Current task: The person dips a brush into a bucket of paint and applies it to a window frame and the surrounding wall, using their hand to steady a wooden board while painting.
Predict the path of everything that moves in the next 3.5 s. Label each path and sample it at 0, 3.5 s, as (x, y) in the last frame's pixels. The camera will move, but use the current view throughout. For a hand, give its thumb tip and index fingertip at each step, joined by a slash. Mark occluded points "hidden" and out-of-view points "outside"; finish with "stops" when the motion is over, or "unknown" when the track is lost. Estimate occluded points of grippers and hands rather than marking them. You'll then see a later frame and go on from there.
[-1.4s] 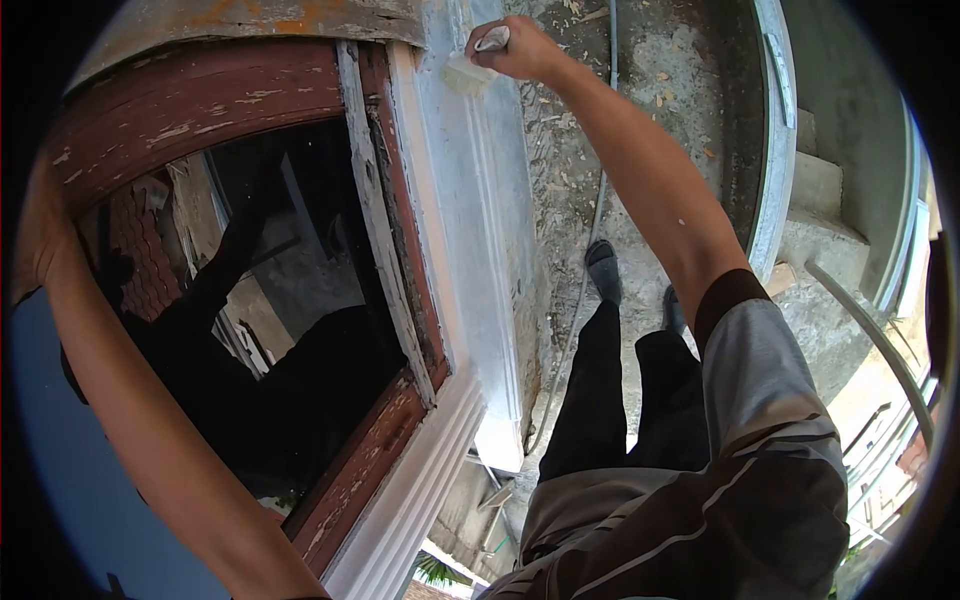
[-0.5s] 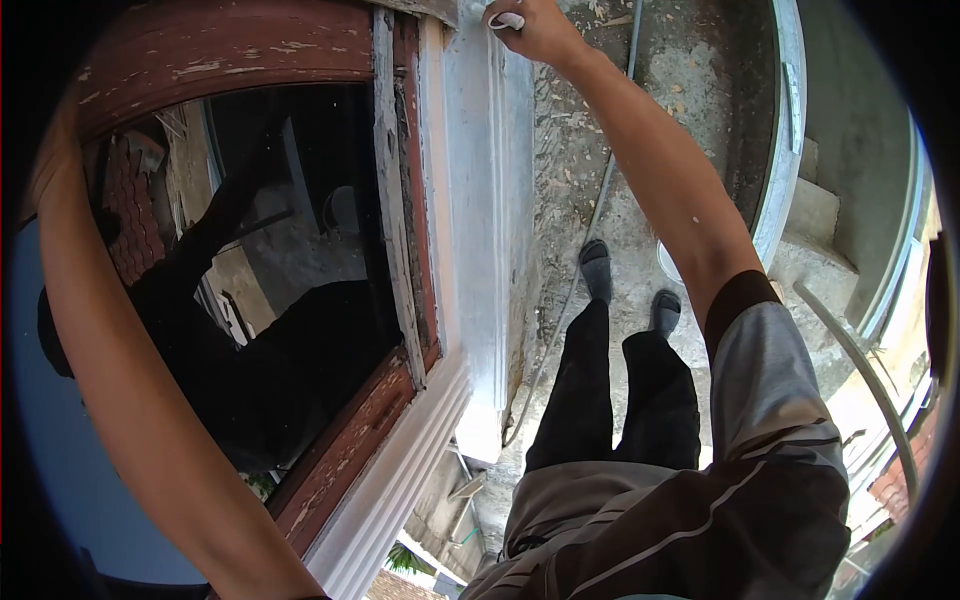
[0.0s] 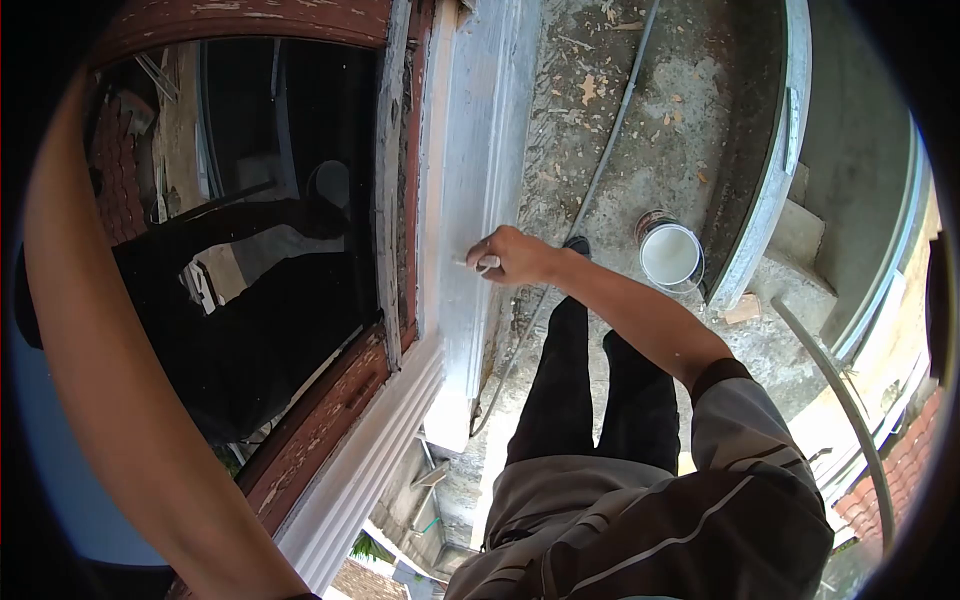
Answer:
white paintbrush: (477, 262) (513, 98)
right hand: (487, 267)/(474, 258) (513, 109)/(498, 92)

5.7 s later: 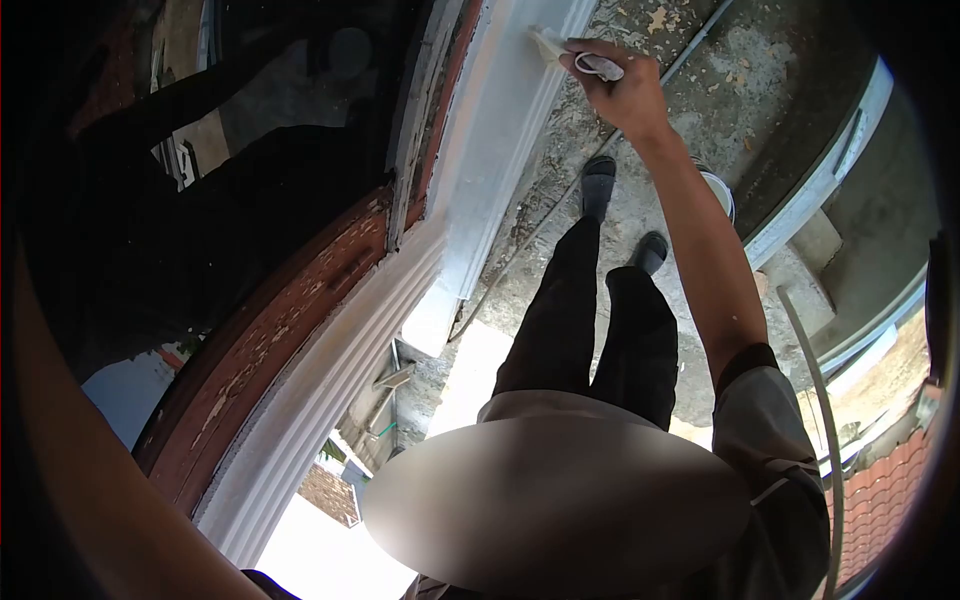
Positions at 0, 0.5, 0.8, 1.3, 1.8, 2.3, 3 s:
white paintbrush: hidden (480, 295) (595, 246) (708, 200) (720, 188) (731, 182) (729, 191)

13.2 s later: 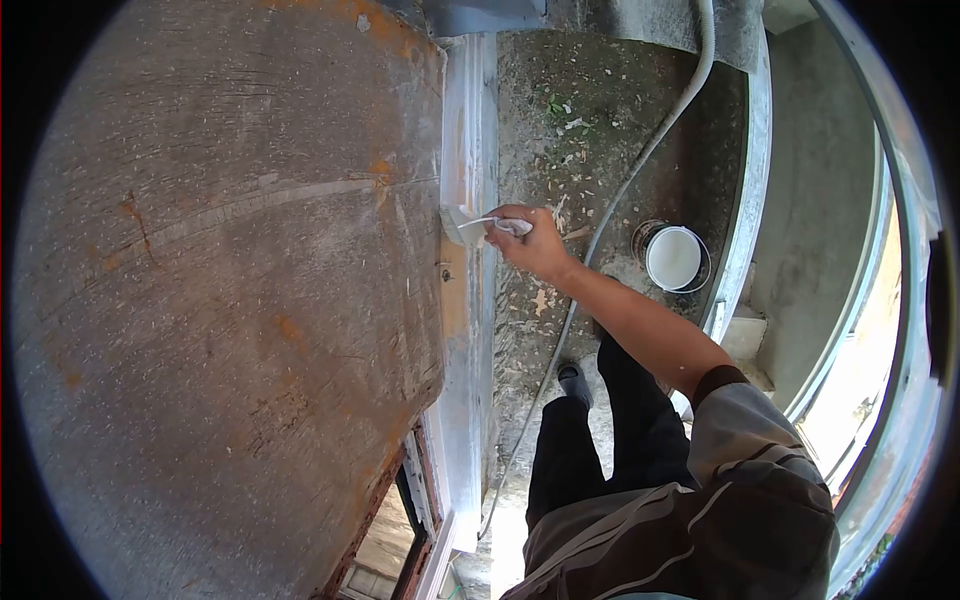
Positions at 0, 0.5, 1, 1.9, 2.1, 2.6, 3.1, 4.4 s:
white paintbrush: (480, 226) (468, 172) (454, 112) (492, 64) (480, 64) (497, 64) stops

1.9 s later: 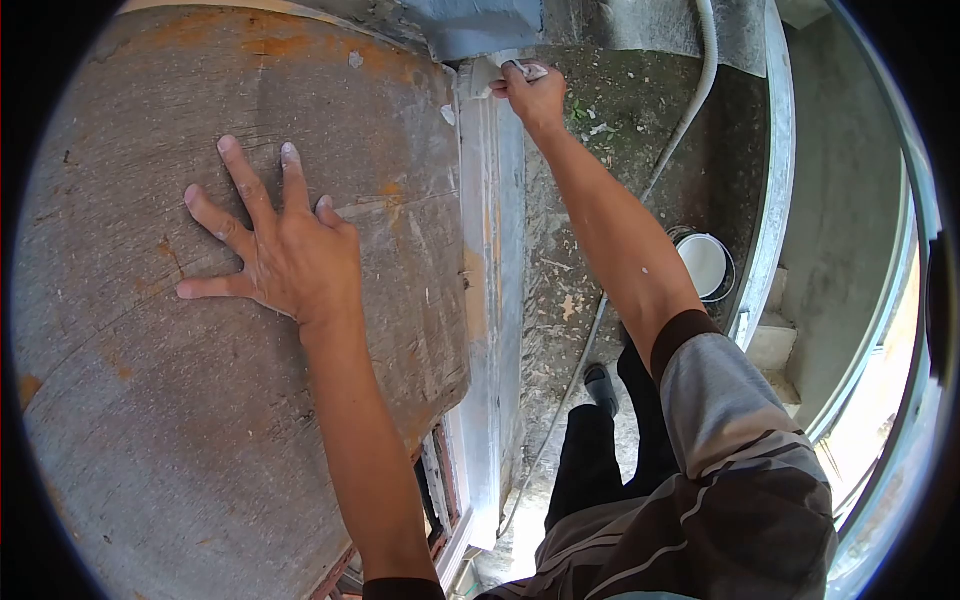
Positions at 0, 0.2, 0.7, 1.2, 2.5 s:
right hand: (506, 69)/(504, 75) (498, 66)/(498, 70) (507, 72)/(504, 74) (510, 71)/(509, 72) (529, 72)/(527, 73)

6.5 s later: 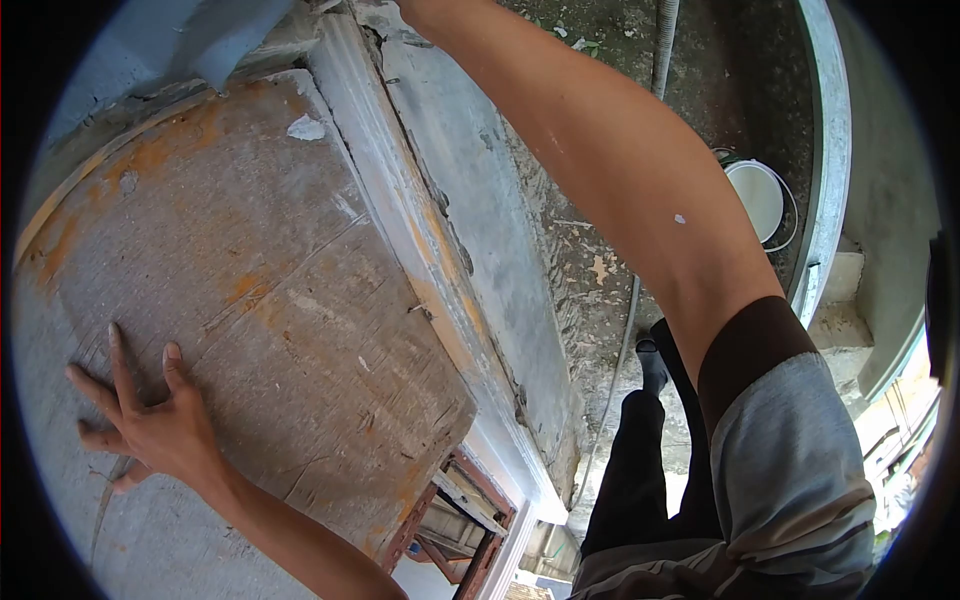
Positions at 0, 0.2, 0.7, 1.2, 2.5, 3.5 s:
white paintbrush: hidden (301, 16) hidden hidden (424, 109) (333, 27)

